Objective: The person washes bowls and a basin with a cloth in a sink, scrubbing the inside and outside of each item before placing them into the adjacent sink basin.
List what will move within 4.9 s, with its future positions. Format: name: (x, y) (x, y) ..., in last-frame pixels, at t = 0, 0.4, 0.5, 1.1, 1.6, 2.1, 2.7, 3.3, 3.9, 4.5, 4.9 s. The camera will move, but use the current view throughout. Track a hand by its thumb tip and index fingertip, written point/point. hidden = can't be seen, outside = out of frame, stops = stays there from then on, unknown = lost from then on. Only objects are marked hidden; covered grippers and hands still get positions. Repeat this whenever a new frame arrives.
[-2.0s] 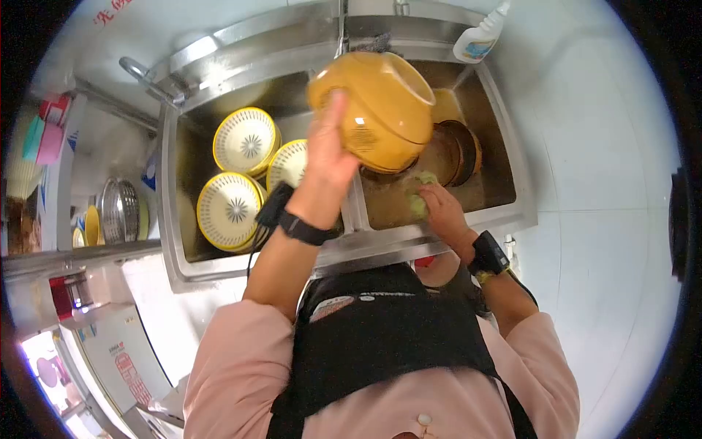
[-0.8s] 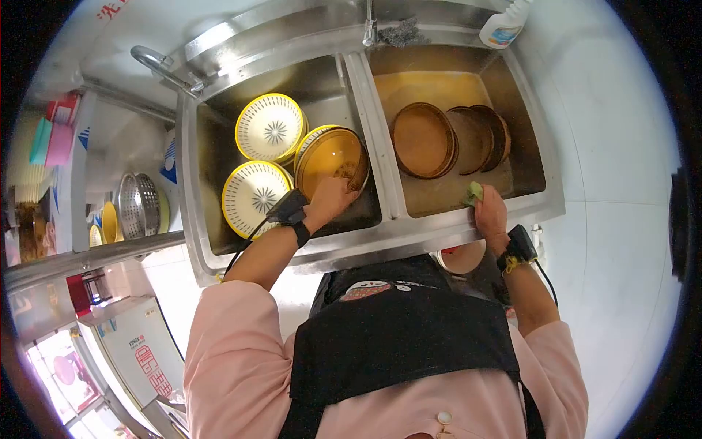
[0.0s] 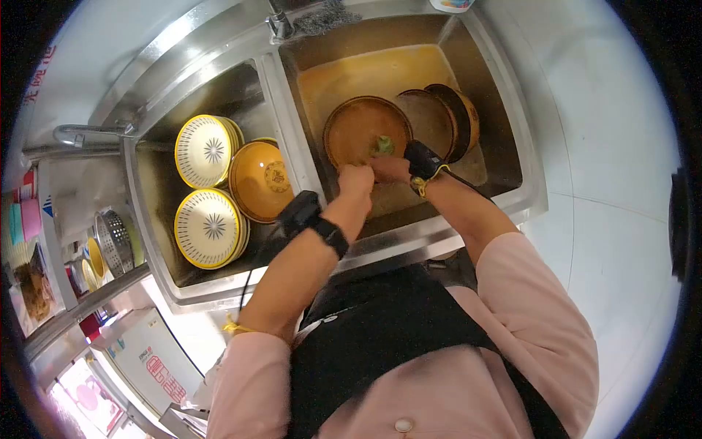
amber patterned bowl: (367, 134) (366, 143) (369, 140) (369, 134) (368, 126) (367, 125) (369, 130) (382, 132) (419, 143) (381, 115) (391, 135)
green dishcloth: (383, 146) (384, 123) (372, 112) (353, 95) (355, 153) (323, 124) (395, 181) (421, 171) (399, 70) (433, 147) (429, 163)
left hand: (371, 171)/(358, 164) (363, 200)/(357, 189) (367, 197)/(358, 185) (374, 189)/(362, 178) (369, 183)/(360, 178) (371, 183)/(364, 172) (367, 173)/(363, 171) (404, 149)/(391, 156) (375, 109)/(393, 113) (398, 150)/(393, 141) (406, 212)/(405, 199)
right hand: (375, 174)/(365, 163) (382, 151)/(373, 135) (365, 142)/(362, 123) (374, 111)/(372, 109) (363, 157)/(355, 153) (337, 131)/(322, 116) (410, 189)/(406, 184) (431, 175)/(424, 168) (414, 78)/(403, 77) (430, 138)/(409, 135) (420, 184)/(423, 163)

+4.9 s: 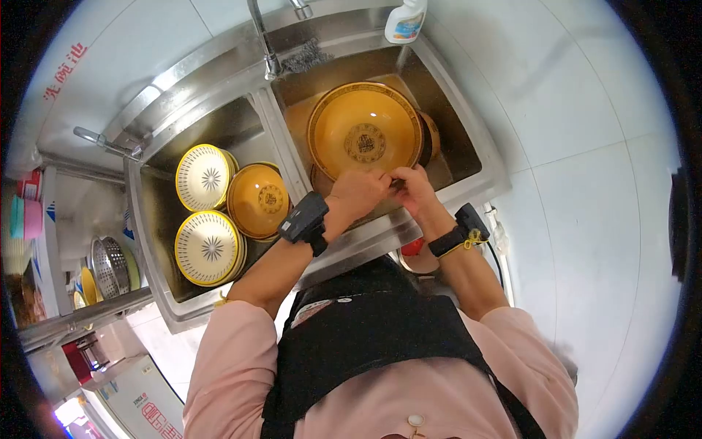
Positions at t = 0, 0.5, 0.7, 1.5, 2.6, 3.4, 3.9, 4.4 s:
amber patterned bowl: (364, 135) (361, 133) (310, 132) (246, 209) (251, 196) stops
green dishcloth: (396, 149) (394, 161) (393, 167) (391, 187) (350, 158) (333, 203) (354, 165) (364, 159)
left hand: (385, 192)/(382, 181) (333, 174)/(321, 148) (294, 184)/(286, 161) (242, 231)/(243, 223) (228, 235)/(215, 223) (304, 203)/(305, 190) (300, 215)/(301, 201) (312, 189)/(310, 177)
right hand: (392, 171)/(393, 158) (394, 162)/(395, 146) (402, 152)/(400, 142) (402, 198)/(402, 185) (355, 172)/(351, 161) (347, 218)/(338, 211) (354, 157)/(352, 147) (364, 154)/(364, 151)

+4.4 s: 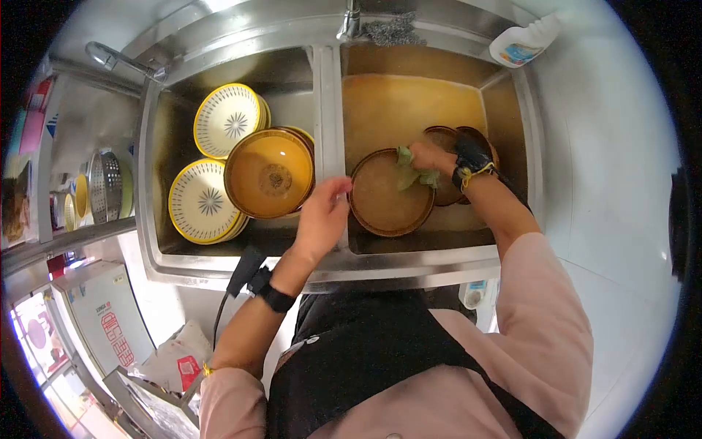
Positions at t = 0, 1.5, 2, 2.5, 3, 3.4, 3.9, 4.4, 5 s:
amber patterned bowl: (392, 192) (446, 126) (471, 119) (446, 113) (453, 111) (452, 117) (422, 118) (418, 134) (434, 169)
green dishcloth: (411, 169) (465, 162) (508, 112) (484, 128) (477, 130) (424, 157) (439, 166) (461, 180) hidden
left hand: (345, 200)/(348, 183) (417, 160)/(413, 148) (417, 110)/(416, 93) (402, 136)/(400, 124) (396, 126)/(391, 106) (395, 138)/(388, 114) (396, 164)/(396, 147) (394, 181)/(412, 173) (407, 229)/(421, 222)
right hand: (413, 163)/(415, 159) (468, 165)/(464, 157) (518, 104)/(513, 79) (489, 123)/(488, 119) (485, 129)/(485, 123) (435, 157)/(429, 148) (412, 206)/(411, 201) (458, 194)/(470, 165) (478, 176)/(457, 159)

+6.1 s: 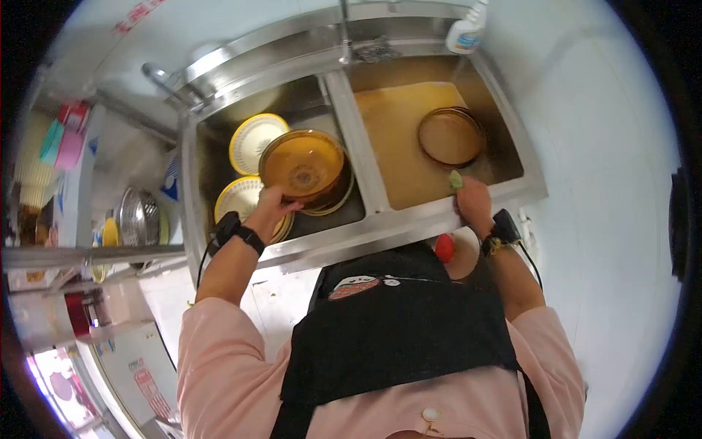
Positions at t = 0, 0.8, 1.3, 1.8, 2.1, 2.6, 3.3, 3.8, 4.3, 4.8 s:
amber patterned bowl: (450, 137) (450, 137) (451, 138) (448, 141) (446, 141) (445, 145) (447, 147) (442, 148) (446, 157) (448, 148)
green dishcloth: (455, 180) (452, 182) (463, 144) (437, 161) (454, 131) (440, 168) (464, 166) (465, 167) (467, 167) (465, 161)
left hand: (290, 187)/(294, 184) (267, 175)/(253, 174) (434, 160)/(431, 159) (435, 154)/(430, 151) (433, 151)/(420, 142) (433, 154)/(419, 141) (432, 149)/(419, 147) (423, 141)/(421, 153) (431, 155)/(423, 149) (438, 173)/(434, 171)
right hand: (460, 187)/(462, 185) (460, 190)/(460, 188) (471, 149)/(470, 145) (440, 159)/(438, 157) (435, 139)/(438, 133) (453, 174)/(446, 167) (453, 183)/(447, 181) (432, 167)/(431, 163) (483, 180)/(478, 175) (485, 195)/(482, 188)

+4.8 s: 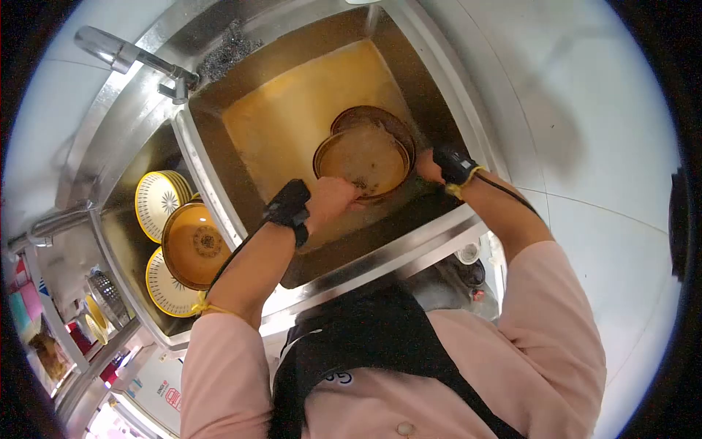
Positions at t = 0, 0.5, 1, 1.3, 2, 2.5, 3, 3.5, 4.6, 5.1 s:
amber patterned bowl: (362, 162) (313, 184) (317, 210) (304, 201) (278, 230) (167, 279) (197, 254) stops
amber patterned bowl: (378, 125) (378, 125) (378, 125) (378, 125) (378, 125) (378, 125) (378, 125) (345, 96) (354, 139) (348, 144)
green dishcloth: (393, 171) (381, 177) (274, 180) (292, 189) (336, 211) (375, 207) (375, 198) (353, 112) (367, 151) (353, 176)
left hand: (349, 207)/(346, 200) (286, 164)/(304, 167) (263, 186)/(292, 184) (229, 220)/(259, 199) (255, 270)/(260, 246) (160, 307)/(163, 283) (194, 267)/(194, 254) (225, 273)/(212, 259) (331, 162)/(336, 165) (332, 163)/(322, 158)
right hand: (436, 184)/(432, 173) (397, 192)/(392, 178) (275, 175)/(268, 156) (341, 137)/(317, 146) (330, 207)/(321, 177) (363, 190)/(366, 187) (358, 179)/(357, 176) (347, 101)/(356, 95) (369, 145)/(372, 132) (367, 174)/(352, 169)

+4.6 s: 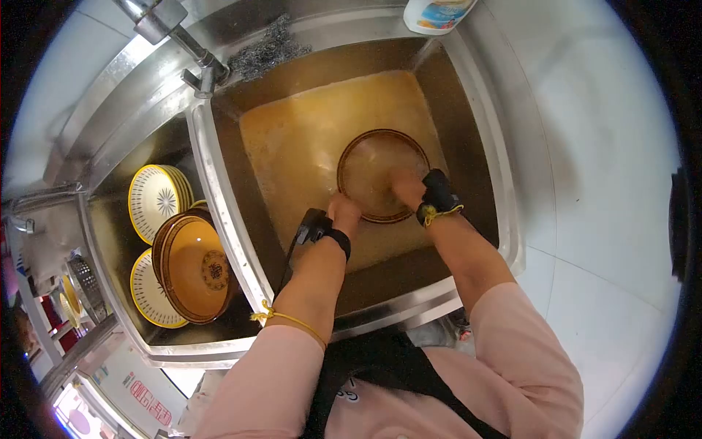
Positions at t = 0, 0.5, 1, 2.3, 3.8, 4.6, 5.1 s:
amber patterned bowl: (383, 175) (379, 181) (396, 186) (343, 187) (342, 111) (332, 190) (269, 255)
green dishcloth: (385, 184) (370, 210) hidden (377, 204) (348, 143) hidden hidden
left hand: (348, 192)/(353, 195) (352, 194)/(341, 186) (371, 206)/(372, 204) (313, 225)/(296, 199) (270, 179)/(252, 151) (317, 246)/(327, 221) (237, 314)/(236, 285)
right hand: (388, 179)/(393, 165) (385, 211)/(369, 202) (396, 230)/(386, 219) (372, 212)/(368, 205) (359, 147)/(360, 118) (399, 171)/(352, 167) (371, 223)/(366, 214)

